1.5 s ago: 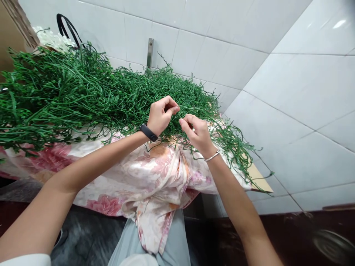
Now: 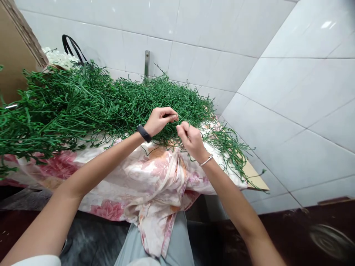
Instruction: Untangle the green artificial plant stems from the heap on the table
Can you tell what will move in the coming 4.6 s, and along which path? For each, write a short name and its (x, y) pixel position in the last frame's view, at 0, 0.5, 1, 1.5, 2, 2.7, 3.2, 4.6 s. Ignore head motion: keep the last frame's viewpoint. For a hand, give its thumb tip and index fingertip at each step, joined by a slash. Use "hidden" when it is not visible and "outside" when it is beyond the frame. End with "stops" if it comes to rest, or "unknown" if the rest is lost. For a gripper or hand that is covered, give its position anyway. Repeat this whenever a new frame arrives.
green branching artificial plant stem: (177, 125) (187, 123) (185, 123) (180, 116) (180, 121) (188, 121) (189, 125) (190, 128)
left hand: (177, 117)/(177, 119) (182, 122)/(180, 128) (181, 120)/(180, 126) (177, 114)/(176, 115) (181, 117)/(180, 119) (180, 119)/(181, 118) (182, 121)/(180, 120) (181, 121)/(177, 122)
right hand: (179, 126)/(183, 134) (198, 111)/(200, 123) (201, 110)/(199, 125) (195, 118)/(190, 108) (179, 124)/(181, 119) (193, 118)/(188, 120) (185, 124)/(185, 119) (182, 124)/(181, 123)

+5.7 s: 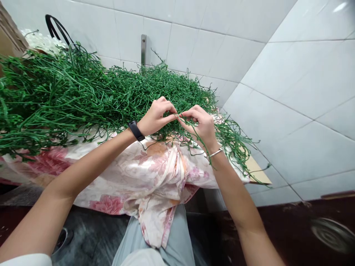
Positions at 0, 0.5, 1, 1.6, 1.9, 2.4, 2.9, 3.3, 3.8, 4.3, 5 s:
green branching artificial plant stem: (187, 124) (187, 123) (187, 114) (189, 116) (189, 121) (188, 117) (187, 117) (186, 119) (185, 123) (187, 113) outside
left hand: (179, 115)/(175, 117) (180, 113)/(179, 116) (182, 112)/(176, 114) (181, 114)/(175, 116) (180, 116)/(178, 121) (180, 112)/(178, 114) (180, 115)/(177, 117) (179, 115)/(175, 117) (180, 116)/(177, 117) (177, 111)/(173, 113) (169, 104)/(164, 103)
right hand: (179, 119)/(180, 118) (183, 123)/(186, 128) (185, 114)/(178, 121) (180, 118)/(180, 117) (181, 125)/(180, 128) (183, 125)/(176, 121) (181, 119)/(180, 116) (180, 120)/(181, 121) (180, 120)/(182, 113) (183, 117)/(184, 101) outside

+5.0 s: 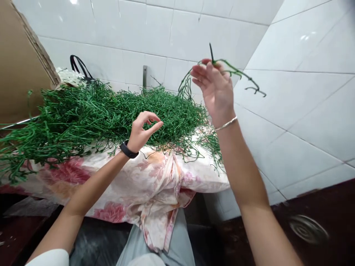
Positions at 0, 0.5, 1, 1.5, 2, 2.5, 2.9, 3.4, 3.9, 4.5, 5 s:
green branching artificial plant stem: (214, 66) (171, 164) (173, 174) (183, 181) (177, 149) (179, 133) (175, 136) (174, 137) (172, 140) stops
left hand: (163, 123)/(160, 122) (173, 138)/(180, 134) (186, 173)/(185, 160) (196, 185)/(194, 171) (180, 134)/(166, 103) (179, 124)/(178, 119) (173, 123)/(176, 119) (176, 128)/(176, 120) (173, 128)/(173, 127) (173, 129)/(173, 128) (172, 131)/(172, 130)
right hand: (208, 61)/(204, 60) (174, 173)/(165, 169) (215, 176)/(218, 167) (204, 175)/(202, 171) (198, 129)/(190, 131) (191, 113)/(187, 116) (187, 121)/(186, 120) (180, 127)/(179, 126) (178, 129)/(178, 131) (175, 128)/(176, 128) (175, 128)/(175, 129)

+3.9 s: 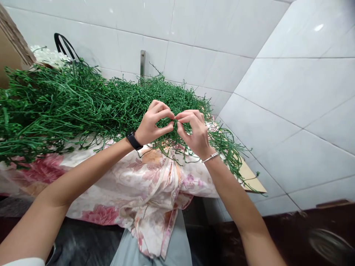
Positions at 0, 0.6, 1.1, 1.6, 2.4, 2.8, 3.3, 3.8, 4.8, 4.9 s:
green branching artificial plant stem: (172, 137) (170, 138) (170, 138) (170, 138) (170, 139) (169, 139) (170, 138) (176, 126) (168, 137) (168, 137)
left hand: (174, 122)/(174, 121) (174, 123)/(173, 123) (173, 125)/(173, 125) (173, 124)/(173, 123) (175, 125)/(172, 125) (174, 124)/(172, 125) (175, 124)/(172, 124) (169, 113)/(168, 112) (173, 122)/(177, 119) (173, 122)/(177, 119)
right hand: (181, 124)/(180, 125) (177, 122)/(178, 122) (177, 122)/(177, 124) (178, 121)/(176, 126) (177, 124)/(179, 128) (175, 124)/(175, 124) (178, 124)/(178, 128) (194, 119)/(193, 126) (177, 125)/(178, 125) (178, 124)/(179, 125)

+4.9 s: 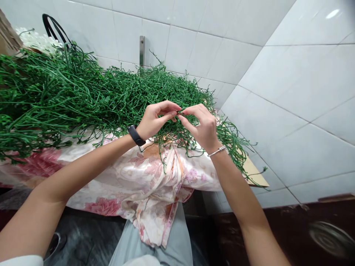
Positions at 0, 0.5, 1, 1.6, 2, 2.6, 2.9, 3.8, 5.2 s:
green branching artificial plant stem: (171, 130) (172, 132) (170, 133) (170, 132) (171, 133) (169, 131) (170, 130) (170, 131) (185, 129)
left hand: (177, 114)/(181, 111) (181, 117)/(182, 115) (178, 118)/(178, 118) (178, 114)/(178, 115) (179, 117)/(180, 117) (180, 113)/(178, 115) (180, 115)/(178, 115) (180, 114)/(177, 115) (184, 119)/(183, 119)
right hand: (182, 117)/(183, 117) (185, 112)/(184, 119) (174, 123)/(181, 121) (182, 117)/(178, 120) (184, 113)/(180, 125) (179, 120)/(178, 115) (182, 115)/(182, 117) (180, 117)/(179, 118) (206, 101)/(203, 100)

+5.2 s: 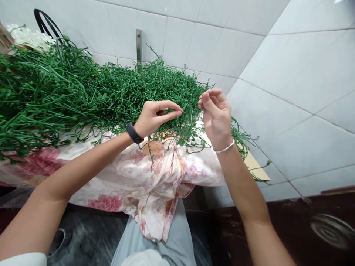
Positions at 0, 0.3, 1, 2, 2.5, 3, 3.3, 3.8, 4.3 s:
green branching artificial plant stem: (184, 124) (188, 117) (177, 114) (175, 125) (174, 125) (171, 125) (172, 125) (177, 116) (178, 118)
left hand: (182, 114)/(182, 114) (177, 108)/(176, 110) (163, 90)/(164, 89) (180, 112)/(179, 108) (176, 112)/(176, 110) (175, 111)/(175, 109) (175, 110)/(174, 109) (168, 99)/(169, 98) (172, 106)/(175, 102)
right hand: (205, 94)/(202, 93) (223, 88)/(221, 94) (194, 101)/(191, 115) (182, 112)/(182, 113) (181, 113)/(183, 113) (182, 111)/(175, 108) (181, 114)/(176, 109) (195, 105)/(193, 112) (198, 104)/(193, 105)

